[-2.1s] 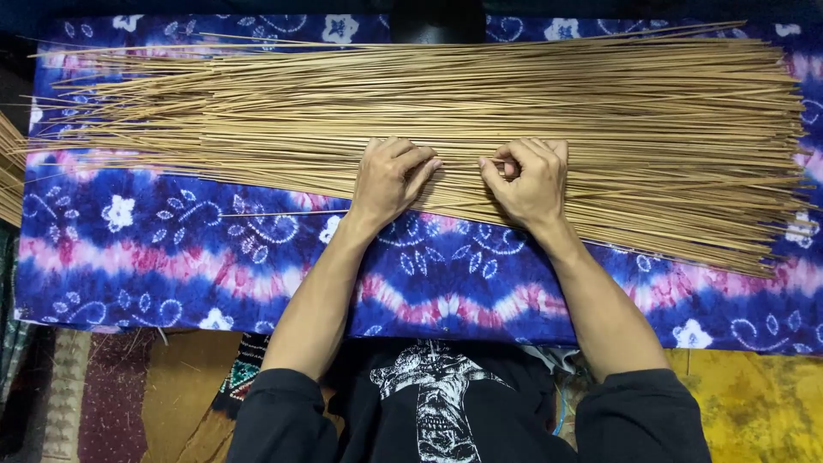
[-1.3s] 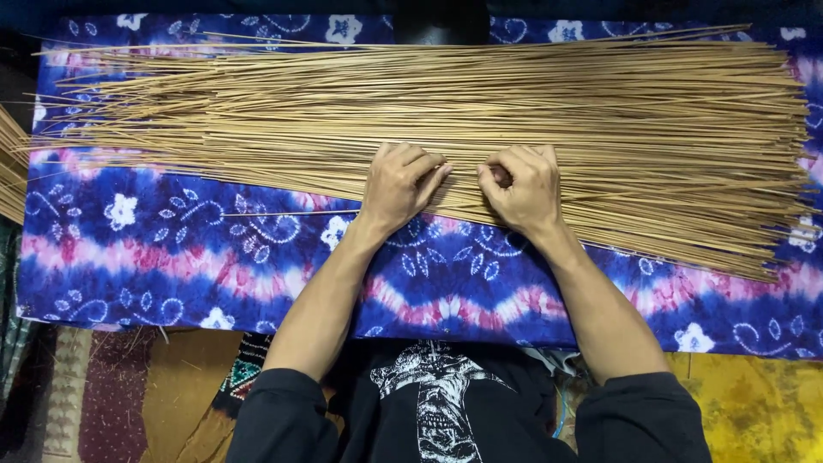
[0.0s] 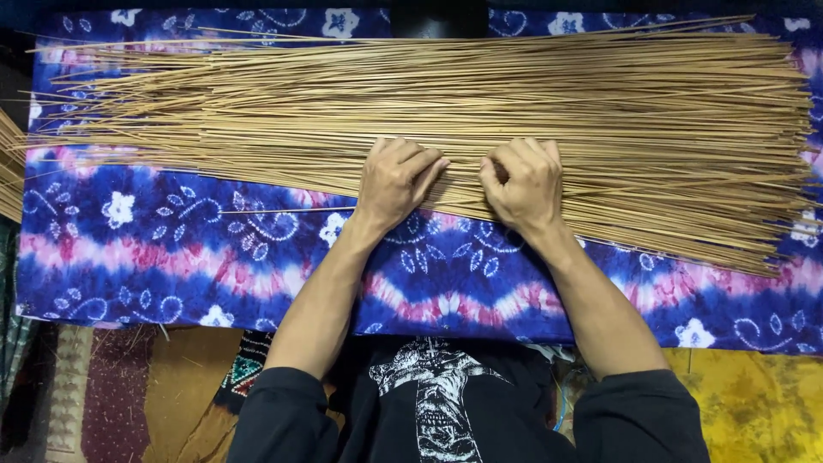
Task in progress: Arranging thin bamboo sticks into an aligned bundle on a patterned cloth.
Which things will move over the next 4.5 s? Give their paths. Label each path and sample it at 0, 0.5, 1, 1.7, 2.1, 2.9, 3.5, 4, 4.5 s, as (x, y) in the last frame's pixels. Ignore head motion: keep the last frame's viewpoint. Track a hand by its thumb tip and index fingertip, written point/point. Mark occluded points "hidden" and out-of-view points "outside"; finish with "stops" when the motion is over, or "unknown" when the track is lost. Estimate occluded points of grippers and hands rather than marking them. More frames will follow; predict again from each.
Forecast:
right hand: (485, 159)/(490, 163) (476, 162)/(484, 166) (491, 162)/(490, 163) (476, 162)/(484, 163) (482, 162)/(489, 164) (505, 157)/(502, 157) stops

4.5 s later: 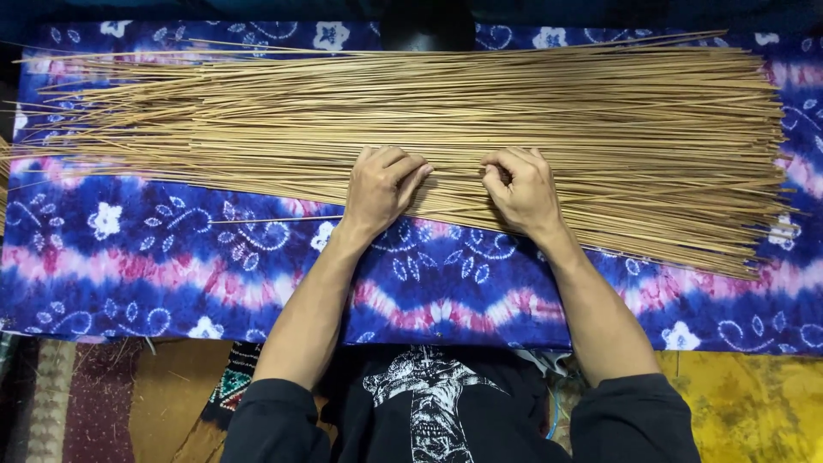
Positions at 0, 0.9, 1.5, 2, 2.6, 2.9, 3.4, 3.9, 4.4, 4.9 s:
left hand: (426, 167)/(425, 167) (426, 168)/(426, 168) (425, 166)/(424, 167) (425, 167)/(424, 167) (426, 167)/(426, 167) (425, 166)/(425, 165) (423, 165)/(423, 165) (423, 164)/(422, 164) (420, 161)/(421, 159) (409, 157)/(412, 157)
right hand: (489, 168)/(482, 168) (481, 169)/(481, 170) (492, 165)/(481, 168) (487, 166)/(482, 168) (478, 165)/(482, 166) (484, 168)/(478, 166) (488, 165)/(480, 158) (487, 166)/(482, 160) (497, 159)/(496, 157) (493, 154)/(491, 156)

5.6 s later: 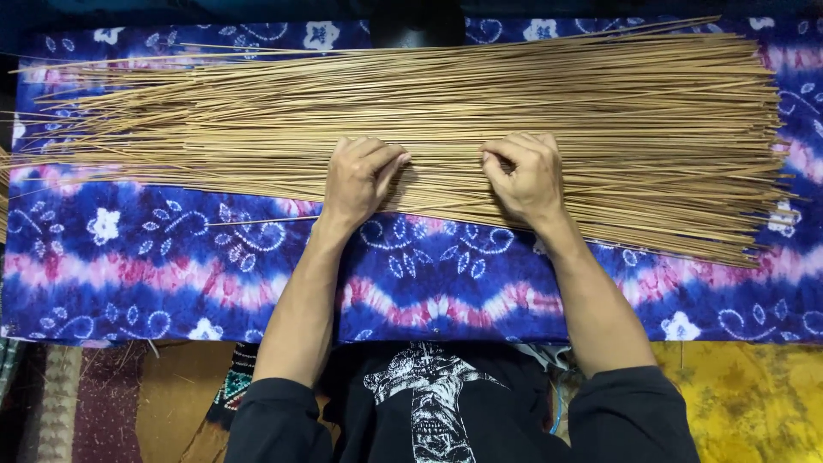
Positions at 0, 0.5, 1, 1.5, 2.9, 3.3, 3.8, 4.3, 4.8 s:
left hand: (403, 154)/(405, 155) (419, 165)/(420, 163) (390, 153)/(392, 152) (395, 150)/(395, 150) (400, 162)/(403, 161) (414, 168)/(418, 166) (403, 165)/(406, 166) stops
right hand: (485, 152)/(480, 152) (465, 161)/(462, 158) (490, 151)/(485, 150) (491, 151)/(486, 150) (475, 164)/(469, 163) (469, 170)/(465, 168) (478, 167)/(473, 164) stops

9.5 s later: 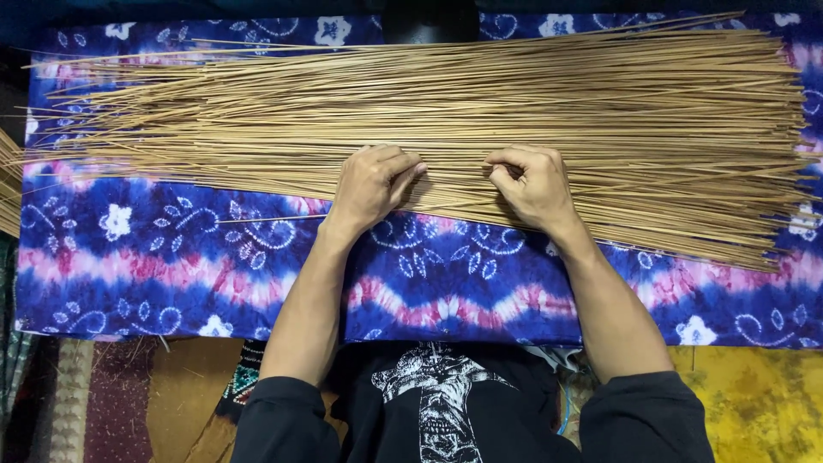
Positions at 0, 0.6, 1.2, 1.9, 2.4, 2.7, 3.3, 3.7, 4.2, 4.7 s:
left hand: (419, 166)/(419, 167) (421, 168)/(421, 168) (414, 167)/(417, 166) (430, 175)/(434, 174) (414, 167)/(419, 168) (430, 178)/(434, 178) (411, 170)/(413, 169) (434, 180)/(439, 180) (403, 168)/(406, 165) (420, 174)/(423, 173)
right hand: (494, 169)/(485, 168) (486, 170)/(489, 170) (499, 169)/(502, 171) (478, 176)/(483, 180) (498, 174)/(498, 174) (480, 179)/(483, 181) (493, 175)/(494, 178) (472, 181)/(477, 182) (506, 172)/(507, 173) (495, 178)/(496, 181)

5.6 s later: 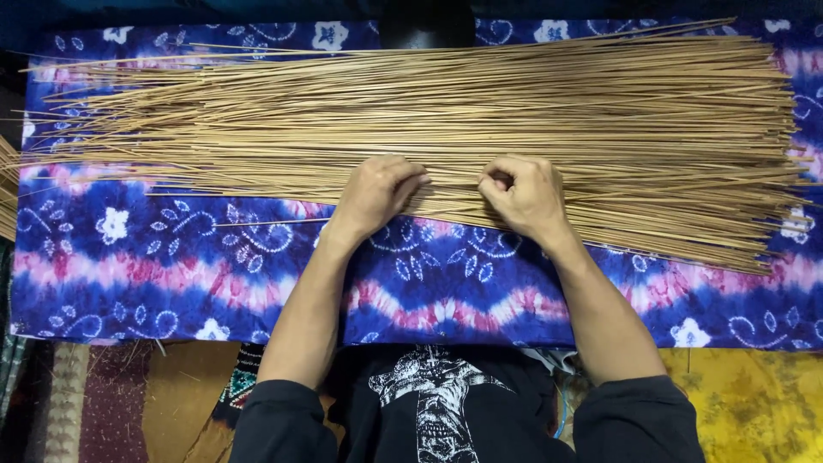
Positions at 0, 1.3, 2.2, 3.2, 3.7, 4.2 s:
left hand: (419, 179)/(423, 177) (417, 183)/(419, 188) (444, 191)/(449, 191) (441, 192)/(445, 191) (440, 188)/(442, 187) (445, 194)/(442, 193)
right hand: (486, 179)/(487, 184) (491, 185)/(490, 187) (465, 196)/(464, 196) (467, 197)/(469, 197) (480, 193)/(473, 191) (458, 194)/(458, 190)

